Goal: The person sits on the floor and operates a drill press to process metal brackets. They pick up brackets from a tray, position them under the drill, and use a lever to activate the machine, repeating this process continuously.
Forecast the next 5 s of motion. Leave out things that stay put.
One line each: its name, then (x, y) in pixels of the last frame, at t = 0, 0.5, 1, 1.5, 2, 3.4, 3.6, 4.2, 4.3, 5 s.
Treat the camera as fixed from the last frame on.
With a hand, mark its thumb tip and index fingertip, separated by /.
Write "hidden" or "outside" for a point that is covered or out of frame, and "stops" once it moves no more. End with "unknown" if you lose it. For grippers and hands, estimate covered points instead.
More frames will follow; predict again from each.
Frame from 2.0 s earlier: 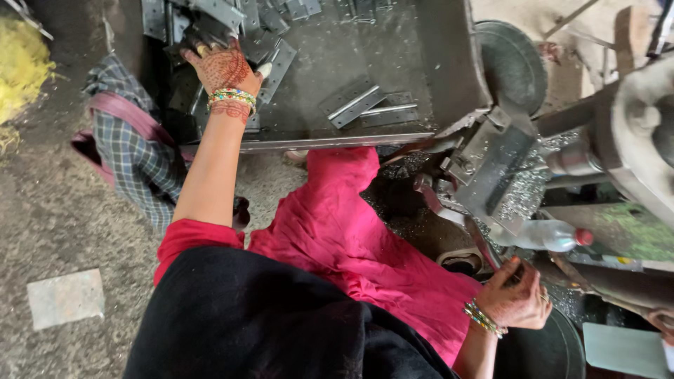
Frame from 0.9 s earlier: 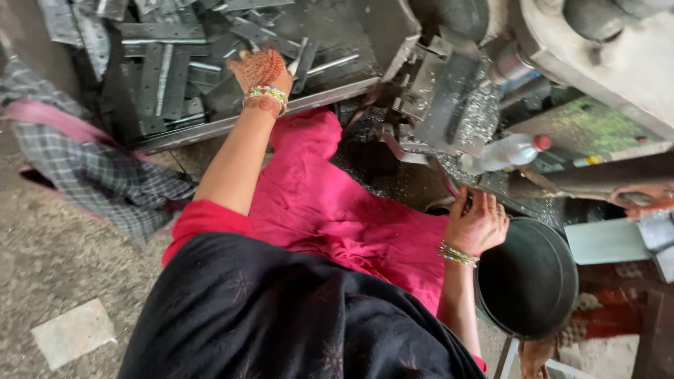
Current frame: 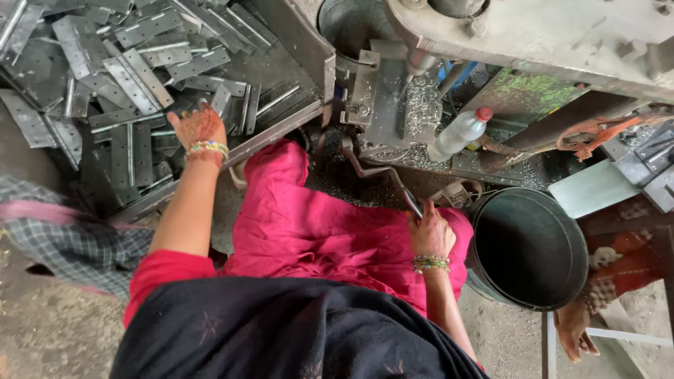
bent metal drill press lever: (391, 173) (392, 177) (413, 208) (413, 208) (413, 208) (397, 192) (393, 197) (397, 195) (399, 192) (410, 202)
steel hinge bracket: (219, 102) (234, 106) (351, 160) (377, 202) (385, 205) (395, 122) (397, 116) (402, 108) (402, 100) (392, 161)
left hand: (208, 112)/(202, 105) (223, 119)/(222, 118) (353, 170)/(337, 161) (370, 216)/(369, 200) (372, 209)/(370, 194) (396, 147)/(386, 136) (390, 144)/(387, 132) (393, 127)/(392, 120) (392, 118)/(388, 116) (380, 185)/(384, 171)
right hand: (409, 214)/(423, 205) (408, 218)/(424, 204) (372, 226)/(393, 195) (378, 238)/(385, 208) (392, 230)/(394, 206) (417, 224)/(420, 229) (408, 233)/(413, 230) (416, 230)/(421, 231) (416, 231)/(421, 232) (415, 221)/(426, 215)

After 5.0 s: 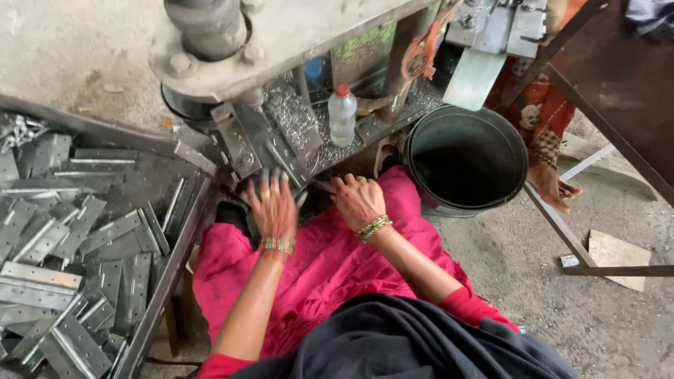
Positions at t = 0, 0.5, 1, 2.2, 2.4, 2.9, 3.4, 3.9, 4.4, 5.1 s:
bent metal drill press lever: (316, 184) (314, 181) (309, 184) (314, 186) (313, 186) (309, 190) (313, 186) (321, 189) (299, 193) (277, 179)
steel hinge bracket: (280, 160) (262, 126) (261, 138) (262, 136) (256, 131) (246, 128) (246, 113) (250, 104) (239, 115) (239, 115)
steel hinge bracket: (154, 228) (154, 228) (154, 228) (154, 228) (154, 228) (154, 228) (154, 228) (154, 228) (134, 235) (128, 216)
left hand: (286, 187)/(281, 172) (289, 141)/(283, 145) (284, 156)/(271, 151) (279, 158)/(268, 152) (275, 151)/(268, 148) (271, 155)/(264, 151) (265, 135)/(256, 129) (259, 126)/(253, 123) (171, 229)/(154, 227) (146, 226)/(130, 230)
right hand: (332, 195)/(337, 184) (331, 193)/(338, 181) (345, 194)/(349, 191) (350, 202)/(355, 200) (346, 210)/(354, 204) (340, 215)/(347, 207) (345, 211)/(352, 204) (348, 214)/(357, 208) (332, 196)/(344, 184) (305, 170)/(319, 168)

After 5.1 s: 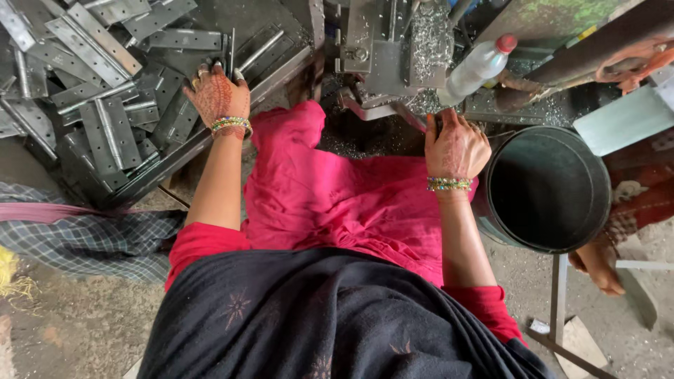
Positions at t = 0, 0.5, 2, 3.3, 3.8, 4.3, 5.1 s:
bent metal drill press lever: (397, 107) (399, 110) (412, 134) (402, 133) (404, 133) (403, 132) (398, 139)
steel hinge bracket: (229, 55) (228, 52) (411, 67) (415, 41) (419, 21) (416, 10) (410, 9)
left hand: (236, 75)/(218, 71) (238, 76)/(217, 67) (406, 108)/(394, 90) (397, 76)/(391, 77) (396, 46)/(389, 42) (393, 41)/(388, 36) (388, 36)/(383, 32)
right hand: (431, 115)/(443, 122) (432, 120)/(445, 128) (427, 169)/(443, 165) (418, 173)/(433, 174) (420, 174)/(436, 176) (414, 174)/(427, 174) (410, 178)/(423, 180)

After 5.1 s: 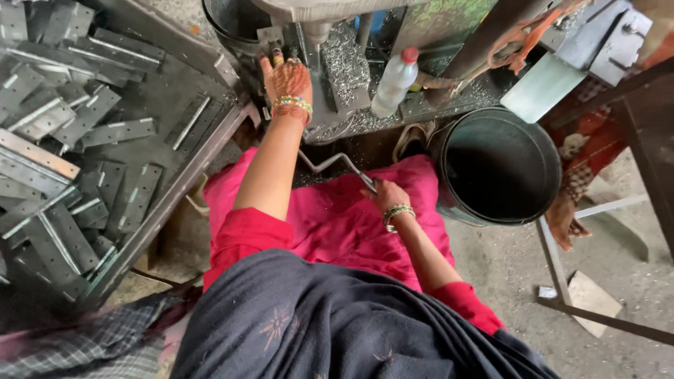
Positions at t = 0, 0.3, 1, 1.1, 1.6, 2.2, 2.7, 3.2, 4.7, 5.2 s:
bent metal drill press lever: (342, 157) (343, 155) (356, 163) (349, 154) (344, 149) (344, 155) (340, 160) (345, 156) (338, 158) (318, 139)
steel hinge bracket: (299, 47) (311, 92) (322, 92) (319, 99) (313, 98) (312, 87) (306, 82) (310, 67) (288, 53) hidden
left hand: (300, 72)/(296, 70) (316, 121)/(308, 114) (337, 103)/(331, 102) (328, 110)/(321, 105) (330, 130)/(313, 111) (327, 123)/(312, 105) (315, 107)/(305, 96) (312, 93)/(304, 81) (290, 81)/(287, 72) (189, 132)/(160, 119)
right hand: (364, 188)/(377, 187) (363, 180)/(378, 173) (364, 180)/(376, 168) (365, 180)/(378, 171) (365, 179)/(378, 172) (365, 190)/(376, 184) (362, 192)/(375, 189) (360, 189)/(371, 185) (358, 193)/(371, 187) (351, 123)/(366, 125)

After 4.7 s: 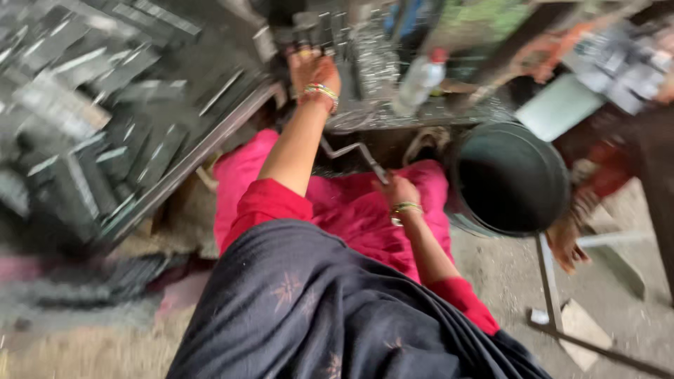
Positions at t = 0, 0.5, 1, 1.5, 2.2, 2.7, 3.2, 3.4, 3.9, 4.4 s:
bent metal drill press lever: (360, 146) (352, 116) (355, 123) (354, 122) (357, 122) (359, 122) (357, 121) (358, 122) (360, 123) (365, 127)
steel hinge bracket: (221, 93) (221, 93) (221, 93) (221, 93) (221, 93) (221, 93) (224, 69) (223, 73) (278, 99) (340, 78)
left hand: (330, 64)/(327, 56) (227, 99)/(203, 83) (227, 100)/(199, 88) (224, 95)/(199, 72) (220, 93)/(198, 88) (222, 98)/(187, 69) (197, 93)/(185, 65) (191, 93)/(189, 79) (230, 98)/(239, 81) (348, 123)/(338, 106)
right hand: (375, 182)/(387, 180) (386, 105)/(399, 110) (390, 129)/(398, 134) (388, 129)/(396, 134) (387, 131)/(396, 136) (387, 131)/(396, 136) (388, 131)/(397, 136) (388, 131)/(398, 136) (389, 132)/(398, 138) (381, 144)/(398, 145)

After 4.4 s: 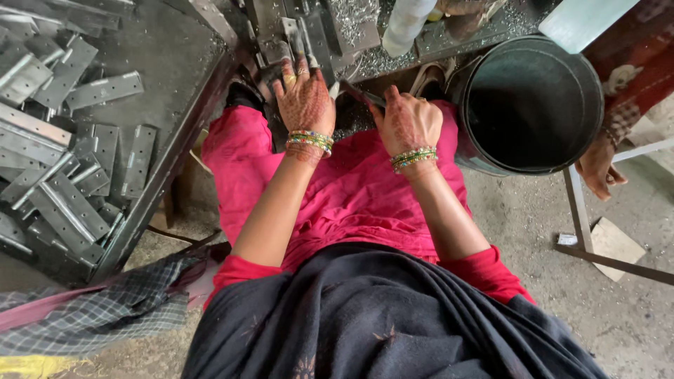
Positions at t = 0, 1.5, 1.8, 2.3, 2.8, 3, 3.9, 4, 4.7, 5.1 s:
bent metal drill press lever: (350, 88) (345, 99) (348, 99) (344, 93) (350, 104) (357, 106) (355, 103) (358, 104) (360, 98) (356, 96)
steel hinge bracket: (300, 42) (300, 27) (309, 33) (309, 14) outside outside outside (342, 18) (329, 36) (314, 16)
left hand: (330, 85)/(315, 66) (313, 47)/(305, 45) (317, 53)/(308, 46) (308, 36)/(300, 31) (300, 7)/(296, 7) (302, 11)/outside (325, 36)/(329, 10) (335, 36)/(336, 21) (337, 70)/(322, 65) (330, 43)/(317, 42)
right hand: (371, 105)/(392, 102) (379, 138)/(388, 126) (386, 132)/(396, 131) (375, 131)/(387, 129) (383, 145)/(391, 140) (377, 148)/(389, 143) (370, 123)/(381, 125) (368, 122)/(379, 123) (382, 130)/(397, 125) (378, 131)/(393, 128)

